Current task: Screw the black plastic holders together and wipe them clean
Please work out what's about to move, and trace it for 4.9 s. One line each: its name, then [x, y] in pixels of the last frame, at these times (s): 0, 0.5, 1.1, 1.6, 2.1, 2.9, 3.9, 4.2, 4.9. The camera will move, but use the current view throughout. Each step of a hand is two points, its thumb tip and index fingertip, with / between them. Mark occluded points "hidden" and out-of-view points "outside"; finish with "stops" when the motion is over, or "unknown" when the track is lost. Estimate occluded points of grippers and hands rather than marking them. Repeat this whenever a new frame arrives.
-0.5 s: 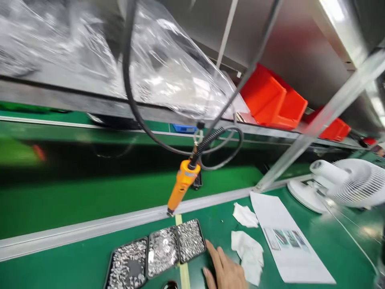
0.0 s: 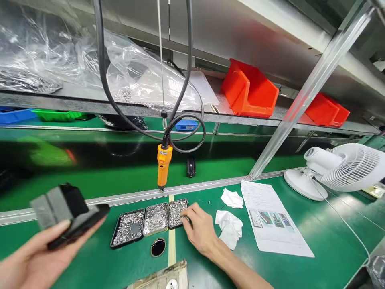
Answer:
black plastic holder: hidden hidden [104, 240] [102, 241] [95, 242] [154, 272] [166, 286] [165, 283] [170, 284]
right hand: [187, 217]/[183, 216] [175, 213]/[179, 214] outside outside/[171, 284] outside/[170, 288] outside/[183, 245] outside/[184, 266] outside/[184, 263] [204, 234]/[192, 237]

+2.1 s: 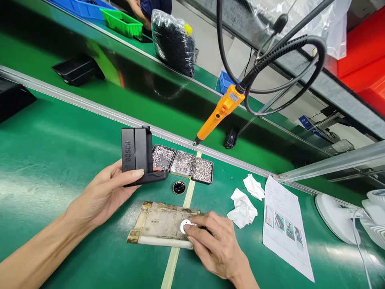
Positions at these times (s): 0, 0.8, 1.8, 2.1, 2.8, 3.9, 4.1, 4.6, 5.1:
black plastic holder: [141, 157] [192, 214] [184, 228] [185, 227] [189, 227] stops
small metal washer: hidden hidden hidden hidden hidden hidden [178, 227] [187, 226] [187, 227]
left hand: [144, 169]/[152, 157] [171, 203]/[177, 169] [161, 238]/[172, 208] [161, 238]/[172, 209] [190, 165]/[187, 168] [176, 222]/[184, 228] [163, 240]/[184, 229] [168, 252]/[193, 231] [165, 161]/[164, 162]
right hand: [194, 237]/[187, 229] [211, 259]/[219, 207] [201, 250]/[202, 219] [211, 254]/[207, 219] [226, 204]/[211, 199] [217, 204]/[207, 201] stops

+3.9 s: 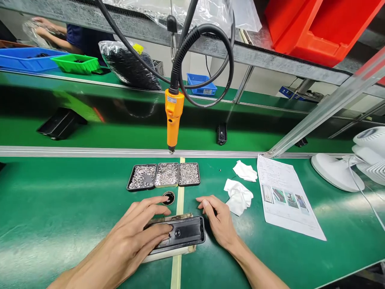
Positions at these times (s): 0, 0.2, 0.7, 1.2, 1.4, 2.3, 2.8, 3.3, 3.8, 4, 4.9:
orange electric screwdriver: [173, 119] [173, 119] [173, 119] [173, 119] [173, 119] [173, 119] [184, 142] [181, 170] [173, 175] [171, 174] [174, 182]
small metal washer: hidden [166, 236] [177, 232] stops
small metal screw: hidden hidden hidden hidden hidden [144, 174] [158, 200] [164, 217] [164, 218] [162, 219] [104, 238]
left hand: [161, 232]/[172, 235] [150, 254]/[169, 236] [160, 264]/[180, 236] [147, 178]/[147, 180] [150, 176]/[152, 176] [141, 171]/[147, 176] [155, 202]/[159, 201] [163, 215]/[164, 220] [161, 216]/[167, 223] [160, 217]/[167, 221] [164, 236]/[160, 215]
right hand: [205, 201]/[196, 202] [205, 200]/[196, 201] [204, 200]/[196, 202] [204, 201]/[195, 202] [203, 201]/[195, 202] [192, 161]/[191, 156] [173, 143]/[178, 135] [174, 165]/[164, 173] [161, 174]/[155, 184] [163, 172]/[155, 183] [166, 175]/[156, 186]

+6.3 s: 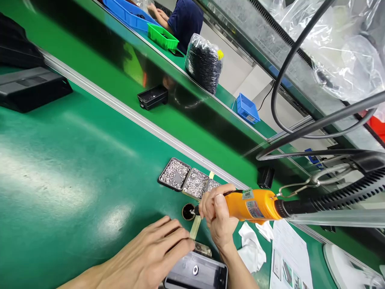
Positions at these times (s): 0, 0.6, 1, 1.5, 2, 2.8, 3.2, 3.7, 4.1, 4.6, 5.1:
black plastic holder: [196, 271] [196, 271] [194, 273] [194, 274] [193, 273] [195, 271] [206, 280] [187, 226] [176, 227] [174, 225] [178, 228]
white wiping cloth: [252, 249] [252, 249] [252, 249] [252, 249] [252, 249] [252, 249] [252, 249] [247, 260] [189, 249] [175, 249] [187, 243]
orange electric screwdriver: [242, 206] [307, 229] hidden hidden hidden hidden [302, 156] stops
small metal screw: [192, 212] [204, 223] [207, 274] [201, 279] [195, 272] [195, 271] hidden hidden hidden hidden hidden
left hand: [191, 288]/[200, 248] outside/[195, 255] outside/[196, 257] outside/[193, 260] outside/[199, 255] outside/[199, 259] outside/[223, 270] [194, 214]/[193, 213] [180, 211]/[184, 205] [176, 208]/[182, 206] [181, 217]/[185, 211]
right hand: [217, 194]/[215, 199] [285, 205]/[271, 213] outside outside outside outside [269, 221]/[265, 205] [254, 257]/[248, 255] [190, 252]/[188, 239] [181, 249]/[174, 261] [184, 256]/[175, 244]

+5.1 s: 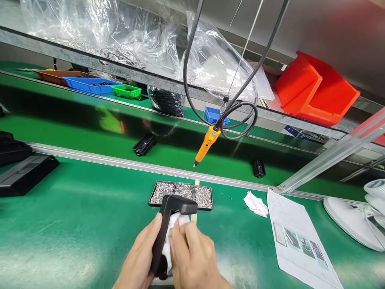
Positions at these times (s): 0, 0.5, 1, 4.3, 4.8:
white wiping cloth: [174, 234] [190, 240] [168, 228] hidden hidden
right hand: [175, 245]/[166, 240] [194, 219]/[193, 218] [172, 245]/[167, 230] unknown

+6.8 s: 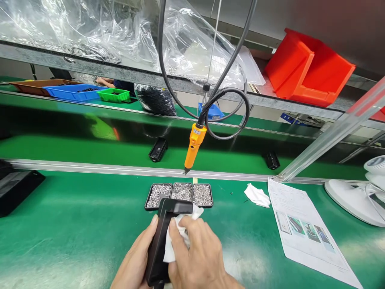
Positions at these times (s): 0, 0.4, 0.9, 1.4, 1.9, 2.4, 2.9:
black plastic holder: [164, 237] [164, 235] [165, 238] [162, 236] [146, 225] [158, 224] hidden
white wiping cloth: [179, 233] [173, 248] [249, 222] [252, 234] stops
left hand: [162, 219]/[172, 216] [163, 219]/[175, 219] [164, 215]/[182, 227] [163, 215]/[181, 219] [155, 215]/[164, 206] [156, 224]/[152, 207] unknown
right hand: [178, 253]/[169, 230] [178, 263]/[165, 246] [244, 220]/[244, 218] [240, 225]/[237, 216] [219, 230]/[214, 230] [219, 226]/[213, 228] [217, 227]/[212, 227]

